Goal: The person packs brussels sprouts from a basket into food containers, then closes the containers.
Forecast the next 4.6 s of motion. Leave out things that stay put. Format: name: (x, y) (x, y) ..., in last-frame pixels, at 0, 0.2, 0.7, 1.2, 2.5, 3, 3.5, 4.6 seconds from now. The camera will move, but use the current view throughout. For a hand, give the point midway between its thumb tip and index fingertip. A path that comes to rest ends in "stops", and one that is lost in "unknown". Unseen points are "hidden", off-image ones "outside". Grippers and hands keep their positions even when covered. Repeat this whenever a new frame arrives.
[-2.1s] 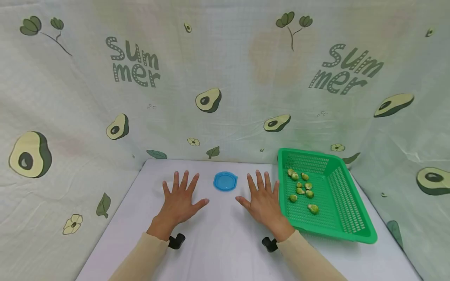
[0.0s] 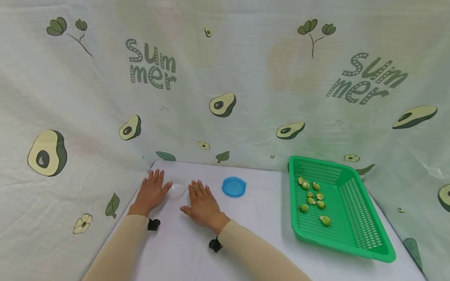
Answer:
small clear plastic container: (176, 189) (177, 189) (183, 191) (189, 195) (239, 219) (245, 218) (238, 217) (237, 217)
left hand: (165, 179) (168, 178) (175, 183) (183, 190) (234, 220) (240, 219) (232, 218) (228, 213)
right hand: (185, 199) (183, 200) (185, 202) (194, 204) (246, 229) unknown

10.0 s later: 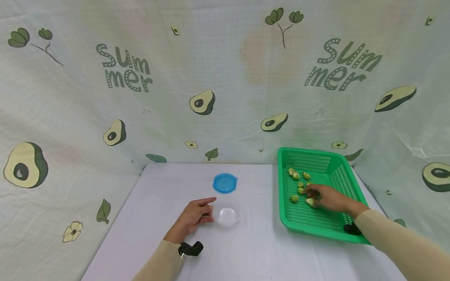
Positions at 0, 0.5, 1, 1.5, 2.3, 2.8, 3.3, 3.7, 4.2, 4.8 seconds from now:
brussels sprout with pale pointed stem: (311, 202) (310, 203) (311, 189) (308, 182) (307, 176) (299, 173) (290, 174) (283, 176) (265, 180) (237, 191)
right hand: (310, 202) (313, 206) (314, 191) (312, 182) (311, 176) (306, 174) (296, 176) (289, 178) (270, 183) (240, 195)

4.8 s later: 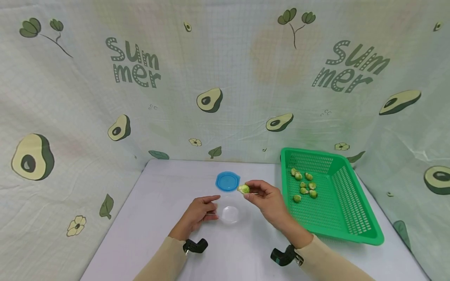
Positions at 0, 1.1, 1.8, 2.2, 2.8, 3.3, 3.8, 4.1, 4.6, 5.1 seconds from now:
brussels sprout with pale pointed stem: (244, 189) (233, 197) (230, 200) (229, 201) (230, 202) (224, 212) stops
right hand: (246, 193) (234, 200) (231, 203) (229, 204) (231, 205) (231, 204) (231, 203) (232, 199) (234, 195) (242, 191)

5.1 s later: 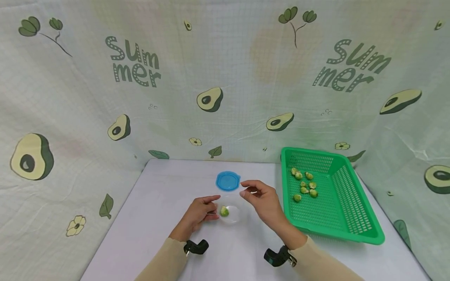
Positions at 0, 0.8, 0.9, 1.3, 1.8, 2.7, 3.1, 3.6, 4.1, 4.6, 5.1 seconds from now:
round green brussels sprout: (297, 197) (297, 197) (297, 197) (297, 197) (297, 197) (297, 197) (297, 197) (298, 198) (297, 187) (300, 178) (303, 173)
right hand: (243, 190) (293, 169) (296, 169) (301, 175) (303, 182) (302, 198) (302, 199) (299, 201) (298, 191) (301, 179) (305, 174)

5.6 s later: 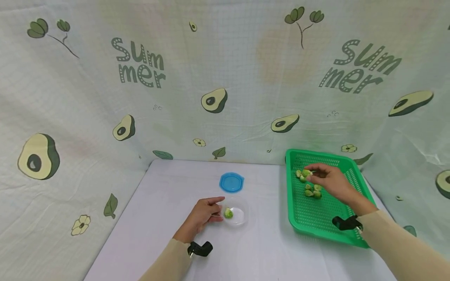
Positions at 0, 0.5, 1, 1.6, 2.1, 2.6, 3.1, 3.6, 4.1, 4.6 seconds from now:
round green brussels sprout: (307, 173) (301, 173) (291, 175) (269, 177) (247, 182) (239, 192) (240, 197) (238, 199) (236, 202) (235, 203)
right hand: (309, 175) (304, 173) (294, 176) (272, 179) (249, 185) (240, 195) (241, 200) (240, 203) (236, 205) (235, 206)

